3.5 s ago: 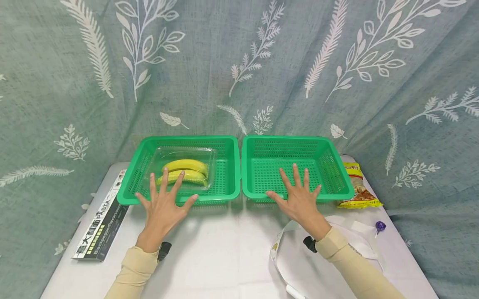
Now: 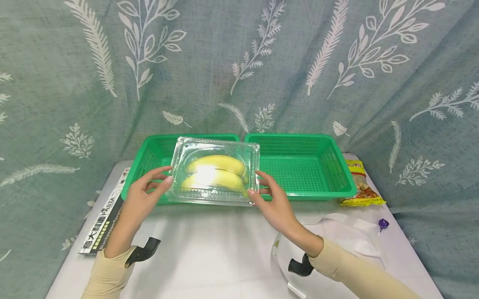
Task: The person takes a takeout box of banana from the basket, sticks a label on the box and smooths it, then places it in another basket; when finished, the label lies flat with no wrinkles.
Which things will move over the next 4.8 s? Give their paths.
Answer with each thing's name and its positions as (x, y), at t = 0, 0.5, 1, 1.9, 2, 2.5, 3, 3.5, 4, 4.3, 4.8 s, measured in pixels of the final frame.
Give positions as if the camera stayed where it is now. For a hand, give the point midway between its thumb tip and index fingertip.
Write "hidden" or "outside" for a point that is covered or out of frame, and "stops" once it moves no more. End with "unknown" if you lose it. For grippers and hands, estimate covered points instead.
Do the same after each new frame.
clear plastic box of bananas: (215, 172) (223, 210) (232, 233) (232, 229) stops
left hand: (164, 173) (167, 215) (181, 241) (187, 235) (187, 236) (188, 235) (187, 236) (184, 235) (210, 239) (256, 265) (278, 275)
right hand: (243, 180) (253, 222) (260, 241) (258, 231) (258, 231) (258, 231) (258, 231) (262, 234) (278, 278) (285, 289) (287, 283)

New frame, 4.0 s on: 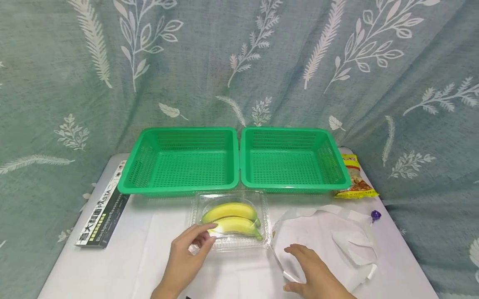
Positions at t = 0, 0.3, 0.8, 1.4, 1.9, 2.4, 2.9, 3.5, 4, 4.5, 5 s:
white banana label sticker: hidden (292, 278) (287, 271) (287, 272) (288, 274) (287, 274) (286, 275) (283, 283) (281, 284) (260, 262) (247, 238)
left hand: (208, 231) (253, 255) (274, 265) (273, 265) (274, 265) (272, 266) (272, 265) (273, 265) (269, 266) (248, 251) (235, 235)
right hand: (274, 267) (280, 278) (282, 272) (280, 272) (279, 277) (279, 276) (279, 280) (276, 286) (272, 281) (253, 260) (237, 229)

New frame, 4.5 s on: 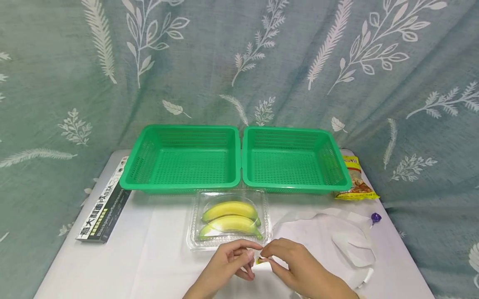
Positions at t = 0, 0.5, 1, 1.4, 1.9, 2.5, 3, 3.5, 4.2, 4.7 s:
white banana label sticker: (261, 261) (248, 237) (237, 217) (234, 215) (234, 216) (234, 216) (236, 217) (234, 220) (237, 217) (235, 216)
left hand: (249, 250) (236, 234) (225, 215) (221, 212) (222, 215) (225, 222) (226, 216) (226, 213) (226, 212) (190, 203)
right hand: (254, 259) (239, 228) (229, 209) (224, 208) (225, 208) (226, 203) (228, 222) (223, 231) (224, 240) (255, 209)

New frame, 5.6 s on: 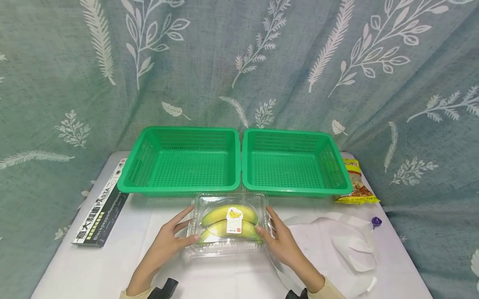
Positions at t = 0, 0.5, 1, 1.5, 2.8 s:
clear plastic box of bananas: (229, 224) (229, 224) (228, 225) (231, 231) (286, 157)
white banana label sticker: (234, 221) (234, 222) (233, 223) (236, 232) (293, 155)
left hand: (188, 219) (188, 219) (187, 221) (185, 229) (250, 151)
right hand: (254, 214) (252, 215) (253, 219) (258, 228) (310, 156)

